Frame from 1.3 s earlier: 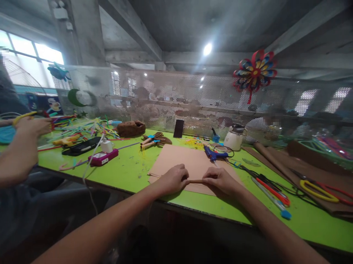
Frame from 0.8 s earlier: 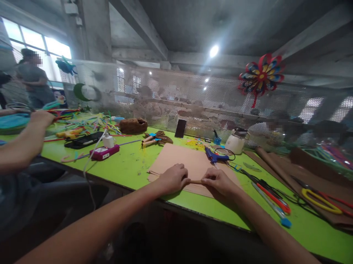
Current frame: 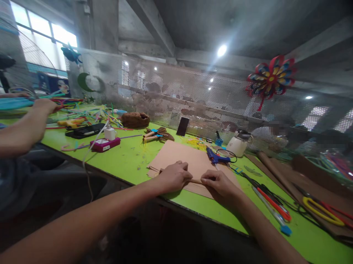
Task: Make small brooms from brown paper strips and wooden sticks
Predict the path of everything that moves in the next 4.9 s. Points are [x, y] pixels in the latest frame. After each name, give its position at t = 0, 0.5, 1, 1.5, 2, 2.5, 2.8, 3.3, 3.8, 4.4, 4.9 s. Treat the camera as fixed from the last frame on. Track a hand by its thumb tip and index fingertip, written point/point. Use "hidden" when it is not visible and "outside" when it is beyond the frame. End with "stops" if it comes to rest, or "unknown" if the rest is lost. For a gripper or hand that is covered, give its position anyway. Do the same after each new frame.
right hand: [202, 181]/[202, 184] [203, 181]/[201, 185] [212, 183]/[211, 188] [211, 182]/[209, 186] [203, 184]/[202, 187] [204, 182]/[203, 183] [205, 181]/[205, 187] [205, 180]/[204, 186] [203, 178]/[202, 183] [208, 178]/[206, 178] [209, 178]/[208, 183]

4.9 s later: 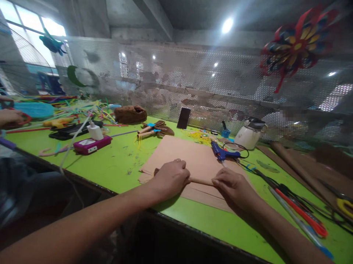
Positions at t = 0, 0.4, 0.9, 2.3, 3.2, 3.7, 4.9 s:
small broom with rolled brown paper handle: [191, 180] [192, 179] [189, 180] [190, 176] [190, 173] [189, 170] [190, 168]
left hand: [191, 180]/[184, 181] [190, 179]/[184, 179] [189, 178]/[187, 178] [190, 175]/[183, 178] [188, 173]/[183, 175] [188, 170]/[182, 173] [190, 168]/[184, 167]
right hand: [214, 181]/[213, 188] [215, 185]/[214, 186] [213, 185]/[212, 191] [213, 184]/[218, 191] [213, 174]/[214, 178] [212, 176]/[213, 182] [207, 176]/[212, 181]

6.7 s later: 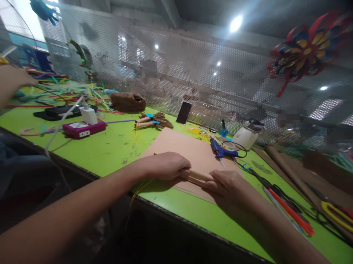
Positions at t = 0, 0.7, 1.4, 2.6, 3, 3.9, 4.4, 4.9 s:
small broom with rolled brown paper handle: [191, 173] [190, 173] [191, 174] [203, 144] [205, 143] [208, 143] [209, 145] [209, 146]
left hand: [188, 176]/[183, 178] [187, 175]/[182, 180] [188, 177]/[184, 181] [199, 150]/[200, 154] [211, 148]/[211, 151] unknown
right hand: [206, 186]/[216, 191] [210, 189]/[220, 193] [200, 184]/[209, 186] [216, 162]/[208, 163] [223, 169]/[219, 154] [222, 163]/[213, 162] [219, 161]/[209, 165] [217, 160]/[209, 165]

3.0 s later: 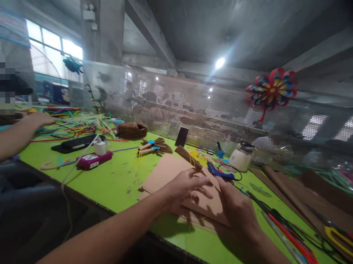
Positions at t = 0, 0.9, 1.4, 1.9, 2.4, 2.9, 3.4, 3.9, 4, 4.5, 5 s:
small broom with rolled brown paper handle: [202, 169] [204, 170] [205, 172] [205, 172] [202, 178] [198, 177] [200, 176] [196, 176] [197, 178] [194, 177] [192, 179]
right hand: [220, 195]/[215, 179] [218, 189]/[211, 187] [214, 187]/[207, 191] [213, 186]/[206, 191] [209, 194]/[203, 199] [210, 194]/[204, 198] [212, 191]/[205, 197] [221, 179]/[216, 188] [229, 170]/[223, 179] [212, 222]/[209, 222] [218, 178]/[215, 173]

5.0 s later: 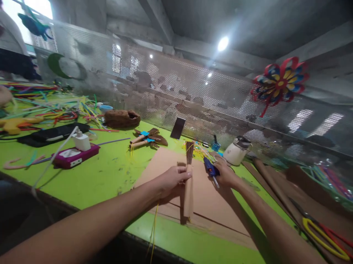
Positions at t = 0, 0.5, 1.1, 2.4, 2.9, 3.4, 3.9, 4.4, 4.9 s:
blue hot glue gun: [210, 168] [224, 166] [232, 178] [231, 177] [231, 178] [230, 180] [231, 177] [230, 176] [229, 175]
right hand: [213, 174]/[209, 169] [223, 173]/[221, 172] [238, 186]/[229, 193] [237, 186]/[232, 198] [236, 185]/[233, 199] [235, 187]/[230, 199] [235, 185]/[231, 197] [235, 183]/[229, 192] [235, 182]/[227, 188]

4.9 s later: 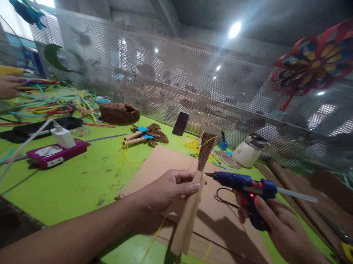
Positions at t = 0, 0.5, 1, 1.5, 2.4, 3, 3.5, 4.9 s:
blue hot glue gun: [246, 187] [249, 191] [249, 192] [247, 197] [248, 216] [248, 213] [251, 220] hidden
left hand: [202, 186]/[204, 189] [201, 183]/[204, 183] [201, 182]/[203, 183] [201, 182]/[206, 181] [200, 181]/[200, 184] [201, 183]/[197, 186] [200, 181]/[195, 184] [195, 175]/[194, 179]
right hand: [256, 200]/[242, 205] [258, 204]/[246, 217] [256, 207]/[246, 218] [256, 211]/[250, 228] [258, 237]/[251, 243] [256, 229]/[256, 243] [261, 239]/[257, 247] unknown

